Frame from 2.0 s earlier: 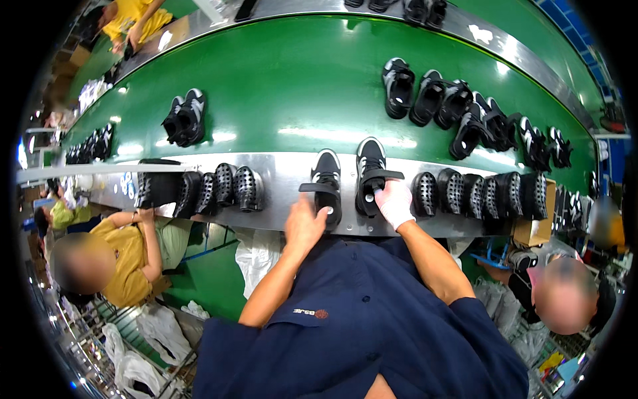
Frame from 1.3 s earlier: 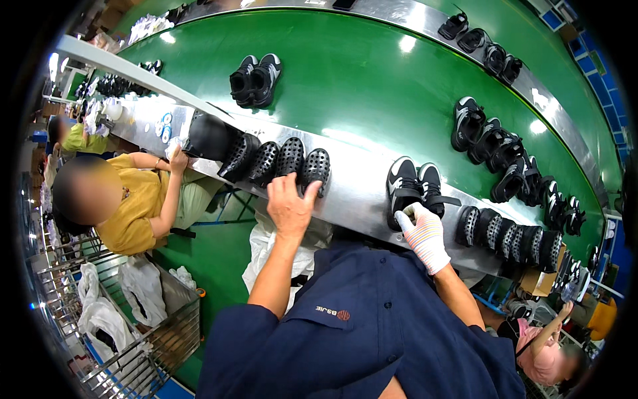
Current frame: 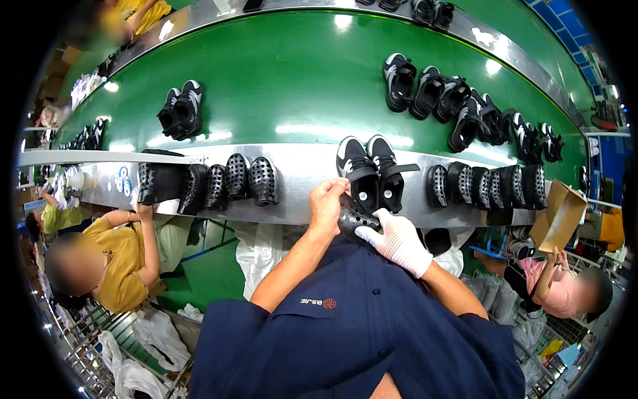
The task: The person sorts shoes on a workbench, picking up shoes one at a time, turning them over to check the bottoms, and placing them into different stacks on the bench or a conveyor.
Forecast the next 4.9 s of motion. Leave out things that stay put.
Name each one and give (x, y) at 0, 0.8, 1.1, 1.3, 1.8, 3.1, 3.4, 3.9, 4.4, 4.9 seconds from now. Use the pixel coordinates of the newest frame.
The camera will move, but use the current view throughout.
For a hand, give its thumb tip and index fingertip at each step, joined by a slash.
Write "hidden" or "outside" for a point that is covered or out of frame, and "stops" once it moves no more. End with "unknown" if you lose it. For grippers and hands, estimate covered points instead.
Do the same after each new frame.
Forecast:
black and grey strap sneaker: (358, 172) (358, 172) (358, 172) (358, 172) (358, 172) (358, 172) (358, 172) (354, 160) (346, 159) (350, 162)
black perforated shoe insert: (357, 219) (363, 218) (362, 220) (360, 221) (358, 223) (354, 225) (355, 223) (374, 198) (363, 182) hidden
left hand: (341, 180)/(346, 183) (340, 180)/(348, 189) (340, 186)/(344, 198) (339, 187)/(335, 207) (336, 189)/(336, 204) (329, 188)/(332, 203) (332, 185)/(336, 198) (365, 179)/(361, 163) (356, 172)/(355, 169) (350, 193)/(334, 167)
right hand: (357, 233)/(378, 223) (379, 208)/(359, 217) (372, 220)/(353, 224) (370, 219)/(350, 224) (367, 223)/(348, 224) (362, 226)/(345, 231) (370, 215)/(353, 227) (381, 212)/(399, 212) (358, 189)/(358, 187) (358, 182)/(370, 181)

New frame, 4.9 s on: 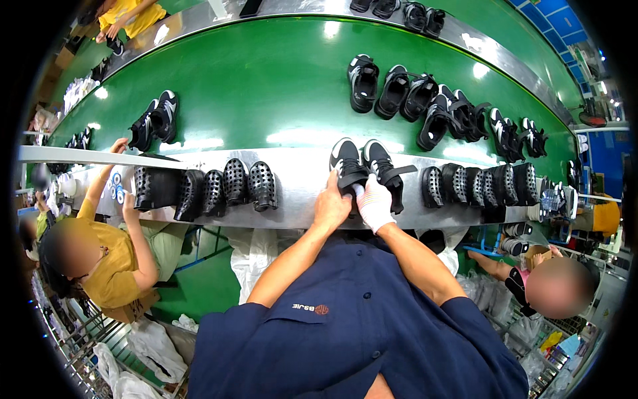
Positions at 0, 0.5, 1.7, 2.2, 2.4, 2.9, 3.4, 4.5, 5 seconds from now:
black and grey strap sneaker: (348, 167) (343, 169) (239, 89) stops
black and grey strap sneaker: (384, 173) (369, 169) (269, 87) stops
black and grey strap sneaker: (362, 83) (362, 83) (356, 99) (351, 110) (351, 110) (351, 110) (346, 104) (357, 162) (357, 162)
black and grey strap sneaker: (392, 92) (392, 92) (379, 94) (373, 106) (373, 106) (373, 106) (373, 105) (396, 154) (396, 154)
black and grey strap sneaker: (419, 98) (419, 98) (405, 84) (389, 83) stops
black and grey strap sneaker: (435, 122) (435, 122) (413, 108) (406, 106) stops
black perforated shoe insert: (432, 187) (432, 187) (432, 187) (432, 187) (432, 187) (432, 187) (432, 187) (437, 190) (405, 213)
left hand: (349, 197)/(331, 172) (364, 225)/(368, 196) (384, 128)/(380, 126) (280, 206)/(253, 205) (280, 200)/(259, 195) (248, 201)/(235, 199) (365, 153)/(372, 129) (399, 200)/(400, 183) (402, 181)/(394, 159)
right hand: (356, 186)/(367, 185) (372, 193)/(379, 187) (410, 108)/(417, 104) (378, 168)/(380, 162) (357, 181)/(358, 175) (361, 193)/(363, 187) (392, 208)/(394, 205) (435, 214)/(447, 211) (403, 226)/(408, 231)

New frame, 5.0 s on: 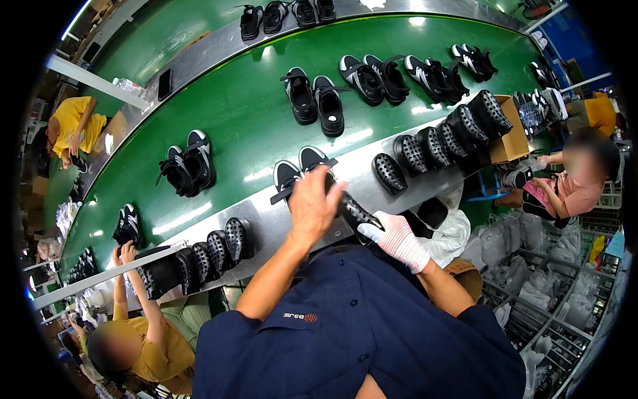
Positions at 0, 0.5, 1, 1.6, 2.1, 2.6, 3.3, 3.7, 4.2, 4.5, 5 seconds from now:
black and grey strap sneaker: (288, 183) (288, 183) (288, 183) (288, 183) (288, 183) (288, 183) (286, 190) (292, 194) (289, 196) stops
black and grey strap sneaker: (316, 166) (327, 164) (333, 168) (325, 183) stops
black perforated shoe insert: (238, 238) (238, 238) (238, 238) (238, 238) (249, 229) (322, 236) (314, 197) hidden hidden hidden hidden
black perforated shoe insert: (358, 213) (345, 190) hidden hidden hidden hidden hidden hidden hidden hidden hidden
left hand: (340, 185)/(324, 168) (337, 176)/(334, 162) (339, 194)/(325, 180) (259, 248)/(256, 246) (258, 261)/(237, 258) (303, 210)/(301, 205) (302, 195)/(302, 189) (303, 204)/(285, 185) (296, 207)/(282, 193) (290, 220)/(286, 213) (304, 210)/(299, 201)
right hand: (360, 227)/(373, 227) (343, 191)/(349, 179) (349, 180)/(357, 177) (356, 192)/(365, 185) (275, 243)/(278, 227) (315, 252)/(332, 234) (317, 211)/(319, 203) (319, 204)/(321, 187) (308, 207)/(319, 198) (307, 210)/(315, 214) (309, 208)/(317, 207)

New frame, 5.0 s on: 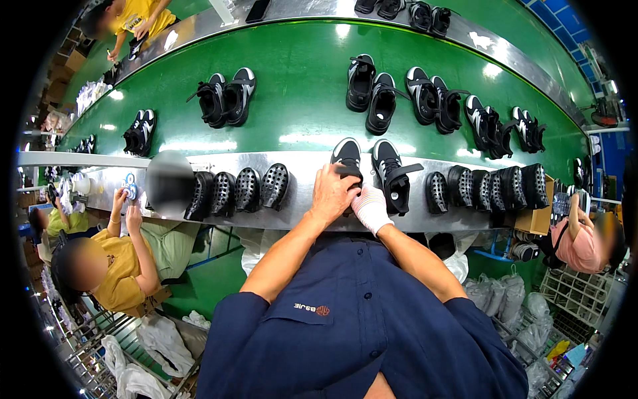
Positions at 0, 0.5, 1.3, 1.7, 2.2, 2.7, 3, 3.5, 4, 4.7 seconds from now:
black and grey strap sneaker: (347, 170) (343, 177) (347, 211) (338, 215) (333, 224) (326, 175) (326, 173) (328, 171) stops
black and grey strap sneaker: (391, 176) (391, 176) (391, 176) (391, 176) (391, 176) (391, 176) (391, 176) (391, 176) (379, 178) (375, 177)
left hand: (355, 189)/(356, 178) (329, 206)/(314, 188) (322, 213)/(345, 183) (317, 213)/(343, 173) (318, 224)/(340, 179) (320, 193)/(305, 183) (316, 192)/(310, 183) (321, 191)/(314, 185) (380, 196)/(368, 195) (370, 190)/(358, 195)
right hand: (353, 190)/(359, 193) (344, 198)/(352, 201) (357, 217)/(358, 210) (351, 219)/(353, 215) (338, 224)/(350, 223) (360, 208)/(365, 203) (329, 196)/(331, 186) (333, 193)/(333, 185) (363, 199)/(369, 202) (393, 188)/(389, 194)

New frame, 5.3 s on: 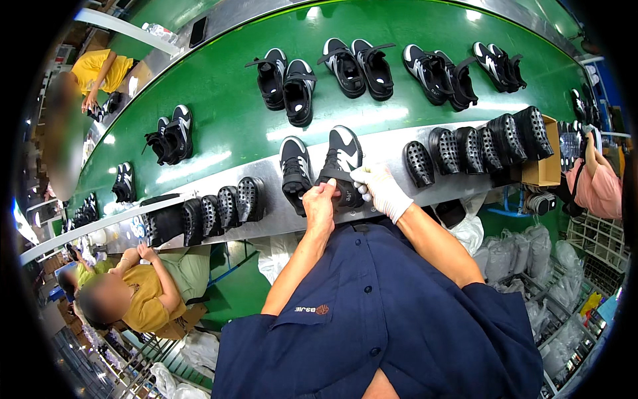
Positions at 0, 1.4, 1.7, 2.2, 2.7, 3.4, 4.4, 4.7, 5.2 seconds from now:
black and grey strap sneaker: (296, 175) (296, 175) (296, 175) (296, 175) (289, 172) (195, 140) (187, 146) stops
black and grey strap sneaker: (343, 167) (349, 163) (328, 168) (321, 177) (317, 168) (215, 131) (202, 135) stops
black and grey strap sneaker: (272, 79) (272, 79) (272, 79) (272, 79) (272, 79) (272, 79) (273, 101) (326, 160) (325, 166)
black and grey strap sneaker: (298, 93) (298, 93) (298, 93) (298, 93) (298, 93) (298, 93) (308, 102) (358, 161) (356, 152)
black and grey strap sneaker: (427, 74) (427, 74) (427, 74) (427, 74) (427, 74) (418, 57) (432, 54) stops
black and grey strap sneaker: (456, 81) (456, 81) (456, 81) (456, 81) (456, 81) (443, 65) (455, 68) stops
black perforated shoe insert: (419, 164) (419, 164) (419, 164) (419, 164) (419, 164) (419, 164) (419, 164) (419, 164) (409, 183)
left hand: (333, 179)/(335, 188) (346, 187)/(342, 178) (342, 212)/(336, 196) (324, 220)/(320, 211) (323, 225)/(321, 201) (220, 152)/(212, 147) (316, 144)/(303, 138) (356, 213)/(358, 189) (403, 163)/(388, 133)
right hand: (350, 173)/(355, 177) (360, 185)/(369, 181) (346, 204)/(346, 190) (333, 215)/(333, 203) (335, 191)/(329, 177) (432, 83)/(442, 82) (434, 73)/(440, 69) (422, 190)/(439, 178) (421, 204)/(431, 193)

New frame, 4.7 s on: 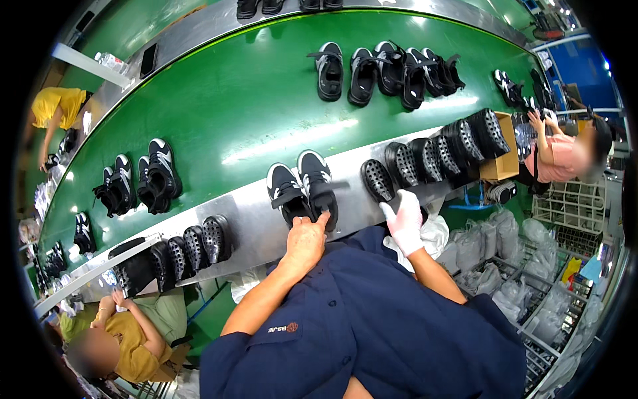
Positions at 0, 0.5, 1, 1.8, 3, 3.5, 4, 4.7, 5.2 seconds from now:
black and grey strap sneaker: (288, 194) (289, 204) (289, 204) (289, 204) (292, 195) (293, 194) (293, 194) (290, 181) (281, 185)
black and grey strap sneaker: (318, 188) (316, 183) (318, 181) (324, 193) (328, 175) (322, 179) stops
black perforated shoe insert: (378, 181) (371, 203) (342, 223) (343, 208) hidden hidden hidden hidden hidden
black perforated shoe insert: (195, 247) (195, 247) (195, 247) (195, 247) (195, 247) (191, 250) (291, 256) hidden hidden
left hand: (323, 237)/(321, 214) (363, 188)/(346, 159) (322, 202)/(315, 184) (329, 196)/(322, 190) (302, 207)/(292, 199) (203, 265)/(189, 265) (280, 223)/(277, 213) (306, 196)/(305, 192) (288, 198)/(288, 184)
right hand: (383, 205)/(399, 191) (386, 222)/(394, 210) (353, 239)/(365, 236) (351, 221)/(362, 215) (338, 189)/(351, 184) (303, 230)/(312, 224) (287, 262)/(286, 247) (319, 213)/(330, 207) (300, 213)/(301, 202)

